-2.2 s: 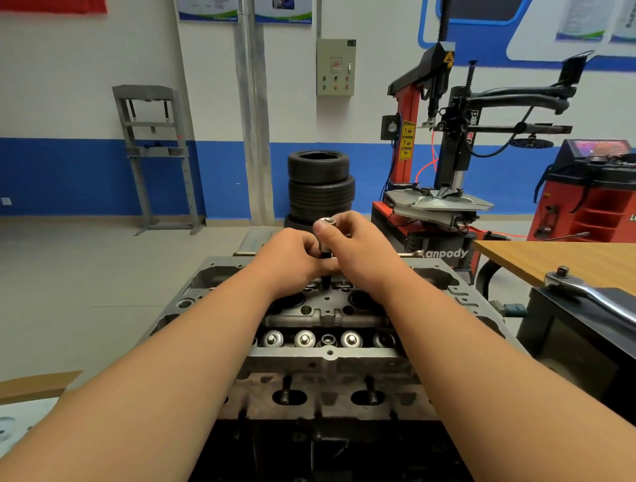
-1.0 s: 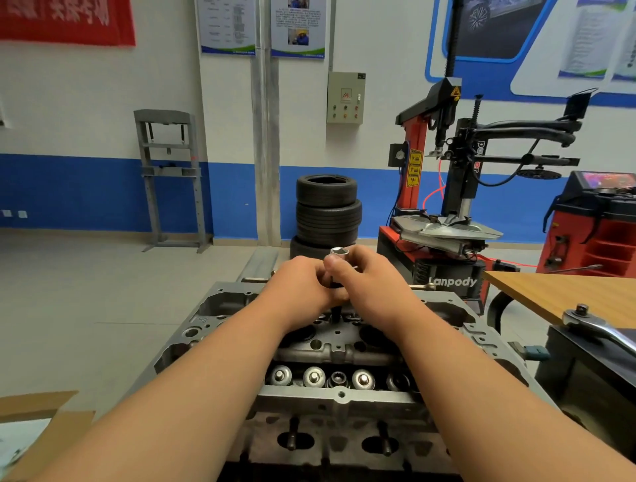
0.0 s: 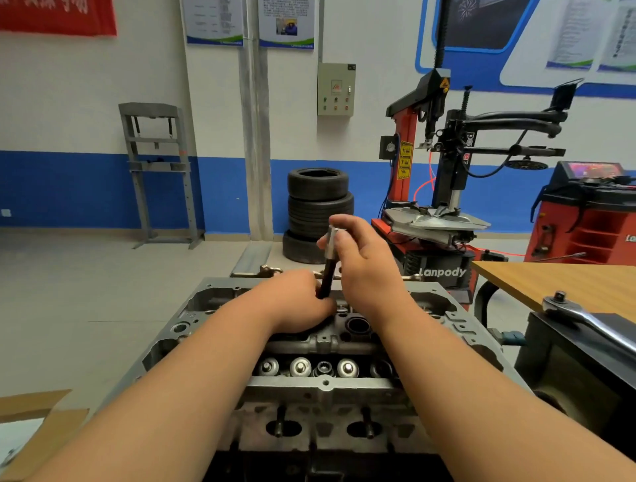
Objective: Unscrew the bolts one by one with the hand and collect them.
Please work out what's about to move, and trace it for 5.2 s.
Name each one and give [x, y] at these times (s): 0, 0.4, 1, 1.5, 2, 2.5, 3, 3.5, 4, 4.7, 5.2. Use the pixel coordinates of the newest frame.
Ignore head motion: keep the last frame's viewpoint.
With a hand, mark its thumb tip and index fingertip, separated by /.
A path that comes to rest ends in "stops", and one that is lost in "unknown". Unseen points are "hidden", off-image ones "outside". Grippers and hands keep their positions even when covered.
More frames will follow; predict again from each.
black and chrome socket bit: [329, 262] [351, 264] [334, 270] [326, 274] [327, 272] [324, 272] [325, 274] [321, 272] [320, 273] [333, 248] [349, 251]
left hand: [334, 299]/[323, 310] [333, 298]/[329, 305] [318, 279]/[309, 299] [329, 287]/[338, 290] [341, 290]/[310, 288] [335, 278]/[333, 279] [341, 283]/[327, 285] [336, 280]/[332, 282] [331, 285]/[313, 292] [333, 294]/[321, 312] [332, 293]/[328, 306]
right hand: [339, 229]/[328, 217] [360, 222]/[349, 213] [333, 231]/[340, 226] [318, 243]/[327, 234] [319, 239]/[341, 215] [318, 238]/[328, 213] [313, 242]/[332, 212] [319, 239]/[334, 212] [307, 248]/[329, 224] [336, 229]/[338, 211] [354, 224]/[357, 211]

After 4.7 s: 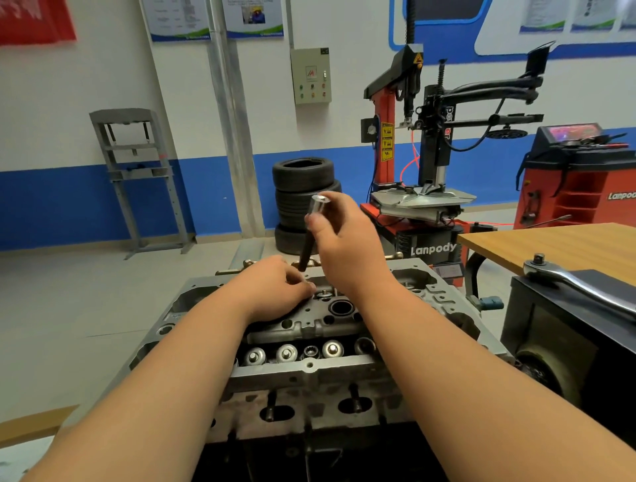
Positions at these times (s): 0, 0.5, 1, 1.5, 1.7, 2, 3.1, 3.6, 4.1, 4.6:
black and chrome socket bit: [310, 235] [327, 237] [325, 244] [326, 242] [330, 254] [330, 277] hidden [308, 318] [306, 306] [308, 303]
bunch of long steel bolts: hidden hidden hidden [305, 289] [304, 280] [256, 228] [204, 276] hidden hidden hidden
left hand: [316, 280]/[307, 299] [316, 279]/[314, 292] [313, 259]/[297, 292] [318, 263]/[295, 290] [316, 244]/[295, 276] [219, 185]/[241, 207] [297, 227]/[278, 247] [294, 318]/[300, 306] [310, 318]/[315, 307] [318, 321]/[312, 310]
right hand: [311, 215]/[312, 197] [328, 209]/[331, 196] [322, 213]/[325, 202] [325, 211]/[329, 202] [323, 220]/[318, 224] [302, 221]/[312, 246] [280, 256]/[279, 279] [281, 280]/[290, 284] [275, 266]/[319, 274] [271, 269]/[313, 279]

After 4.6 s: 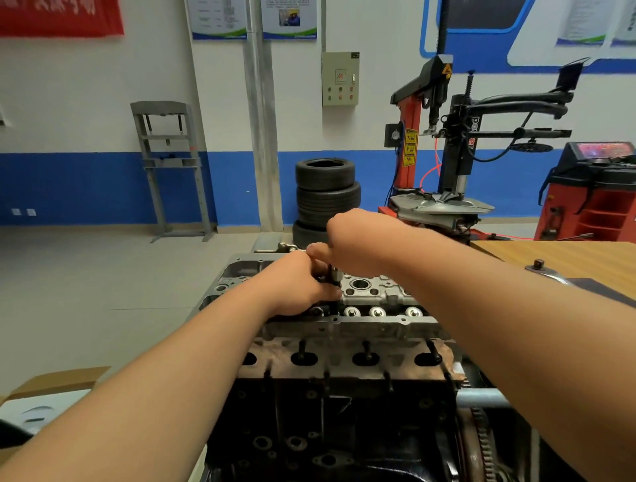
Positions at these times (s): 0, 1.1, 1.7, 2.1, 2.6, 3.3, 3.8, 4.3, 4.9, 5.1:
left hand: [342, 291]/[337, 284] [349, 288]/[335, 292] [350, 288]/[340, 284] [351, 286]/[343, 286] [349, 281]/[341, 283] [347, 281]/[340, 279] [350, 284]/[332, 285] [352, 283]/[329, 289] [349, 281]/[341, 287] [355, 282]/[328, 292]
right hand: [309, 246]/[341, 256] [310, 253]/[337, 255] [322, 249]/[320, 253] [332, 250]/[316, 255] [314, 239]/[319, 237] [325, 250]/[314, 238] [302, 248]/[324, 251] [306, 236]/[327, 233] [328, 248]/[312, 239] [306, 242]/[328, 239]

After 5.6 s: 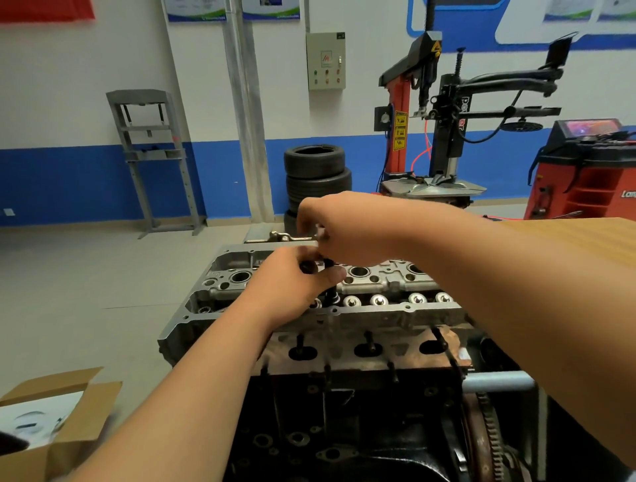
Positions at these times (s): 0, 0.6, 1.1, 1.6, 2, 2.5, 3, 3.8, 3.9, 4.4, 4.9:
black and chrome socket bit: [328, 263] [328, 260] [333, 263] [329, 261] [332, 258] [369, 219] [364, 244] [362, 247] [363, 248] [357, 250] [354, 250]
bunch of long steel bolts: hidden hidden hidden hidden hidden [213, 312] [239, 297] [273, 277] [275, 276] [244, 214] [256, 206]
left hand: [346, 267]/[341, 265] [348, 268]/[319, 278] [347, 270]/[340, 267] [345, 272]/[339, 268] [342, 274]/[343, 269] [343, 280]/[323, 287] [342, 257]/[320, 270] [222, 200]/[249, 231] [249, 190]/[259, 226] [256, 183]/[247, 175] [264, 171]/[255, 158]
right hand: [314, 237]/[304, 228] [297, 225]/[329, 219] [314, 222]/[332, 222] [331, 234]/[302, 213] [327, 231]/[305, 203] [388, 200]/[384, 213] [375, 217]/[369, 236] [370, 220]/[370, 244] [371, 220]/[370, 243] [367, 220]/[364, 240] [364, 221]/[360, 241]

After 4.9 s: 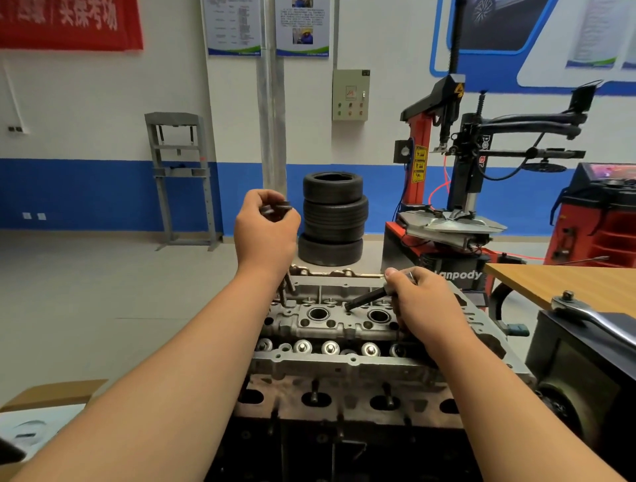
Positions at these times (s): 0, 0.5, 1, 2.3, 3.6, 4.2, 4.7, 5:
black and chrome socket bit: [376, 294] [374, 295] [299, 280] [291, 278] [293, 278] [292, 280] stops
bunch of long steel bolts: [281, 244] [304, 249] [265, 245] [251, 243] [279, 247] [278, 246] [241, 242] [220, 246]
left hand: [292, 209]/[285, 198] [326, 251]/[319, 243] [271, 240]/[273, 253] [258, 239]/[261, 247] [304, 249]/[294, 253] [306, 248]/[296, 256] [261, 239]/[264, 252] [236, 248]/[241, 254]
right hand: [387, 266]/[382, 285] [383, 269]/[381, 289] [288, 252]/[300, 260] [271, 267]/[283, 252] [291, 280]/[298, 284] [294, 274]/[294, 277] [279, 244]/[279, 249] [269, 224]/[272, 254]

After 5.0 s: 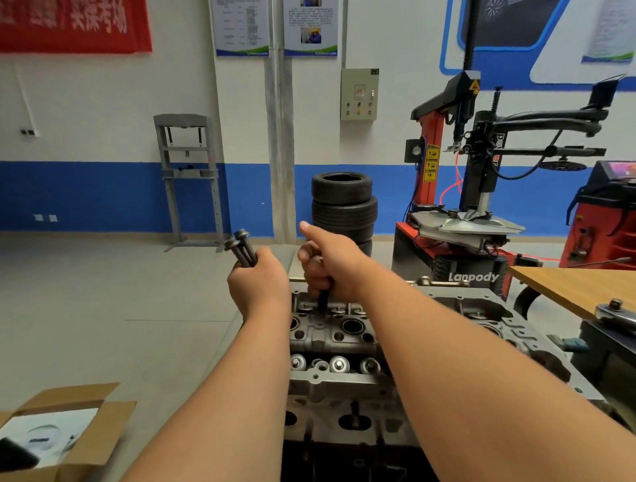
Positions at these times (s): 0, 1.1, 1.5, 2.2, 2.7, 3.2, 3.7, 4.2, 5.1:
bunch of long steel bolts: [244, 252] [256, 250] [258, 249] stops
left hand: [261, 254]/[267, 260] [268, 254]/[276, 261] [270, 254]/[278, 262] stops
right hand: [296, 228]/[301, 261] [314, 274]/[317, 271] [321, 265]/[315, 270] [302, 262]/[328, 268] [314, 265]/[314, 266] [321, 264]/[310, 266] [322, 262]/[309, 267] [321, 262]/[307, 267] [320, 256]/[306, 263]

